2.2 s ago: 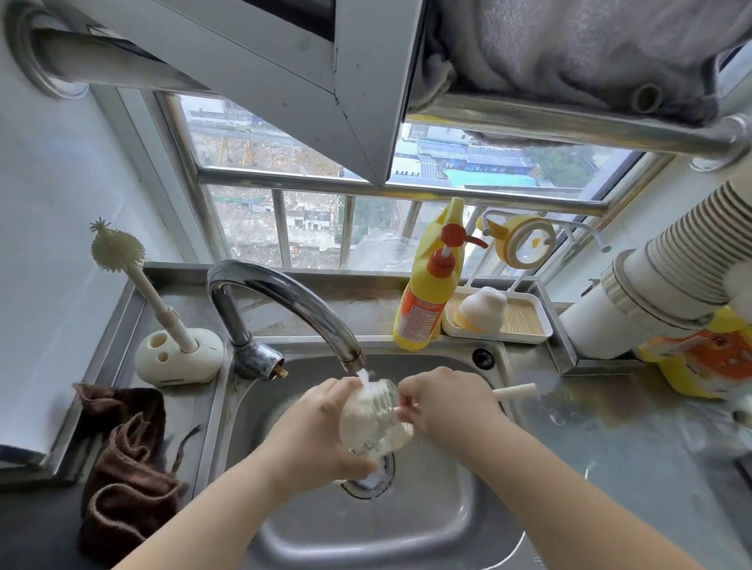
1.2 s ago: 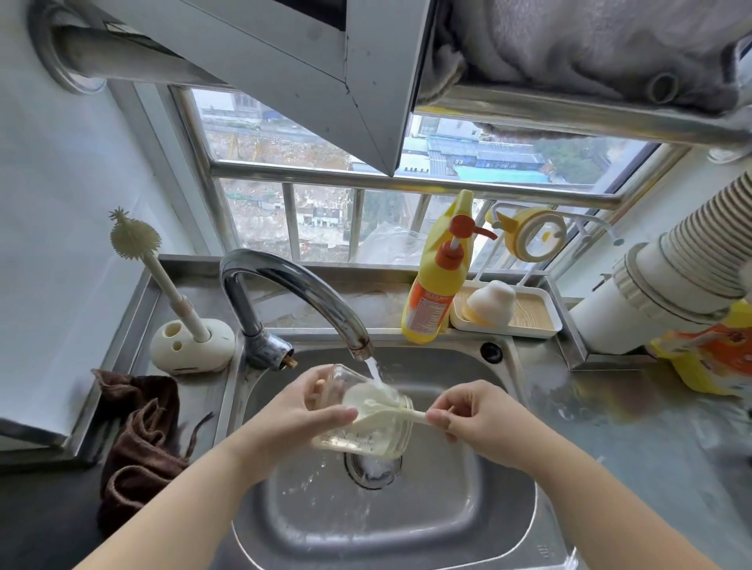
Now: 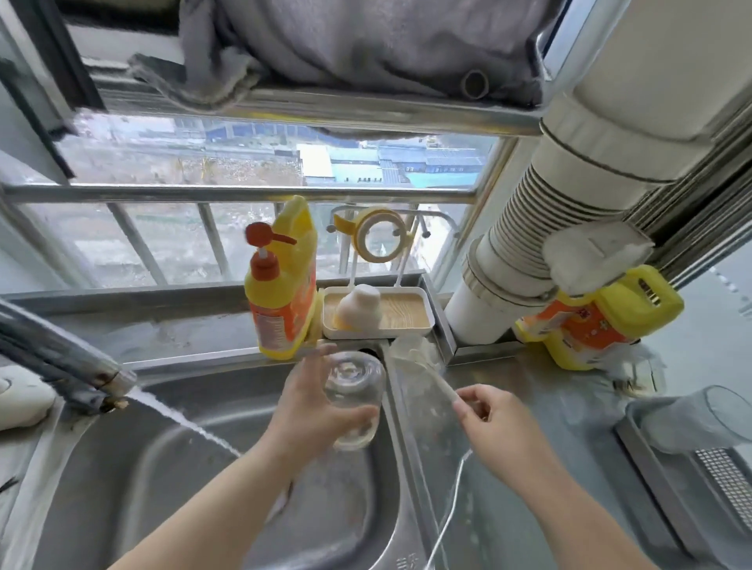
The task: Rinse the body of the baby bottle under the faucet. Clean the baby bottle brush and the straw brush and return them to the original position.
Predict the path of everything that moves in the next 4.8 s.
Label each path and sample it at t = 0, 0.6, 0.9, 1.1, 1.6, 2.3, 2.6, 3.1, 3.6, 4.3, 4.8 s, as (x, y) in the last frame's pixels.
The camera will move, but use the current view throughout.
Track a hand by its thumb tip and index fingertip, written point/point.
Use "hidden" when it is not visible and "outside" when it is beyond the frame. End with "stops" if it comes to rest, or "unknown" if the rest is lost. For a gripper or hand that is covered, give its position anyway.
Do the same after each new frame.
clear baby bottle: (354, 395) (411, 301) stops
white round-headed bottle brush: (447, 389) (485, 365) (488, 376) (484, 375) (359, 408) (267, 463) (280, 454) (281, 472) (283, 450) (336, 455) (157, 477)
thin straw brush: (452, 505) (452, 505) (452, 505) (452, 505) (452, 505) (452, 505) (452, 505) (452, 505) (452, 505) (453, 506) (260, 468)
left hand: (383, 408)/(348, 342) (435, 306)/(399, 269) (431, 295)/(408, 265) (423, 295)/(406, 260) (274, 427)/(274, 420) (95, 386)/(111, 368) (92, 388)/(111, 364) (92, 387)/(104, 366) (244, 462)/(253, 462) (343, 431)/(346, 436) (152, 472)/(149, 485)
right hand: (455, 396)/(448, 397) (489, 381)/(484, 377) (493, 399)/(490, 392) (492, 396)/(486, 389) (374, 431)/(364, 425) (274, 507)/(264, 496) (289, 493)/(277, 484) (291, 512)/(280, 502) (280, 471)/(276, 461) (454, 496)/(460, 512) (254, 475)/(256, 491)

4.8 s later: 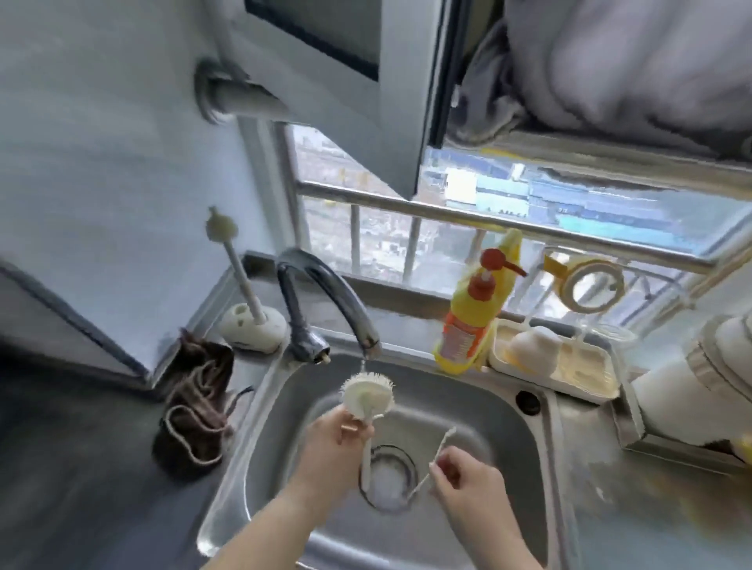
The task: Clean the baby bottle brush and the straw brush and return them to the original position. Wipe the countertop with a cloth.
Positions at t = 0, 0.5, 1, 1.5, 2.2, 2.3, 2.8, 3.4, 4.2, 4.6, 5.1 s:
white round-headed bottle brush: (367, 433) (181, 273) (207, 251) (218, 261) (212, 258) stops
thin straw brush: (432, 464) (249, 313) (245, 301) (237, 297) (237, 307) stops
yellow pump jug of dish soap: (476, 309) (476, 309) (476, 309) (476, 309) (476, 309) (476, 309) (476, 309) (468, 308) (459, 293) stops
left hand: (359, 427)/(365, 437) (176, 271)/(182, 272) (200, 247)/(206, 248) (211, 255)/(218, 257) (233, 348)/(236, 342) (264, 392)/(263, 381) (450, 386)/(454, 368) (455, 284)/(454, 267) (449, 254)/(443, 225) (443, 257)/(439, 227) (447, 262)/(443, 242)
right hand: (424, 467)/(429, 483) (248, 313)/(238, 316) (236, 303)/(231, 307) (230, 298)/(233, 307) (248, 390)/(250, 377) (302, 417)/(301, 406) (519, 376)/(513, 362) (511, 252)/(482, 227) (476, 263)/(488, 254) (471, 262)/(479, 250) (464, 265)/(467, 236)

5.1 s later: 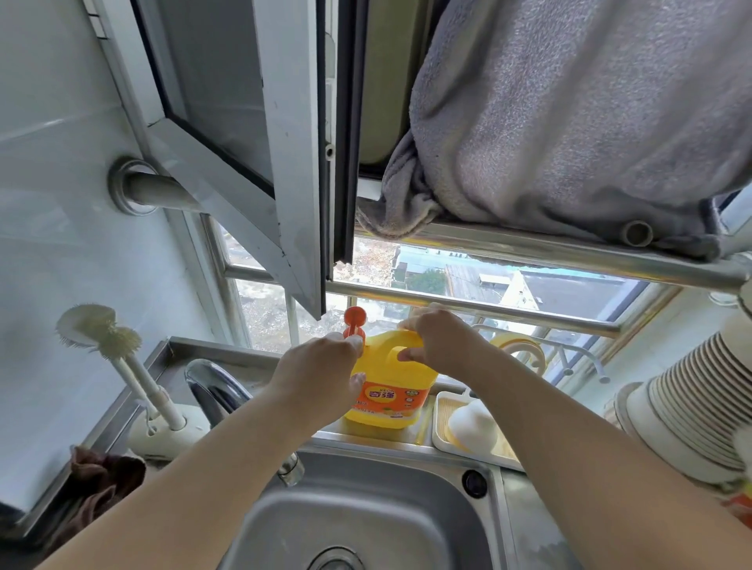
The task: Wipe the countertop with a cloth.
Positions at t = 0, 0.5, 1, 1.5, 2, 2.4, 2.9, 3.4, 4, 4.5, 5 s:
dark brown cloth: (96, 491) (96, 491) (96, 491) (96, 491) (96, 491) (96, 491) (92, 547) outside outside outside outside
left hand: (371, 361)/(367, 337) (420, 447)/(418, 435) (390, 472)/(387, 455) (395, 472)/(393, 455) (394, 479)/(393, 464) (345, 500)/(349, 476) (111, 541)/(103, 490) (39, 540)/(30, 559) outside outside outside/(536, 536)
right hand: (393, 353)/(396, 320) (448, 418)/(444, 420) (421, 444)/(412, 434) (439, 440)/(428, 439) (439, 429)/(435, 437) (390, 476)/(388, 454) outside/(132, 533) outside (107, 561)/outside outside outside/(577, 520)

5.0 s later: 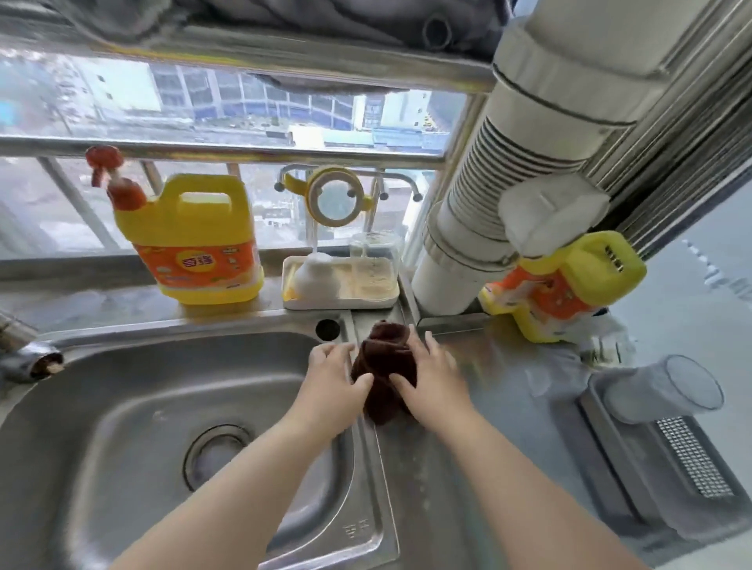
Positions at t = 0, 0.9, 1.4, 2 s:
dark brown cloth: (385, 368) (432, 492) outside outside
left hand: (375, 374)/(365, 346) (370, 448)/(379, 438) outside outside
right hand: (391, 370)/(405, 326) (405, 499)/(386, 457) outside/(318, 551) outside

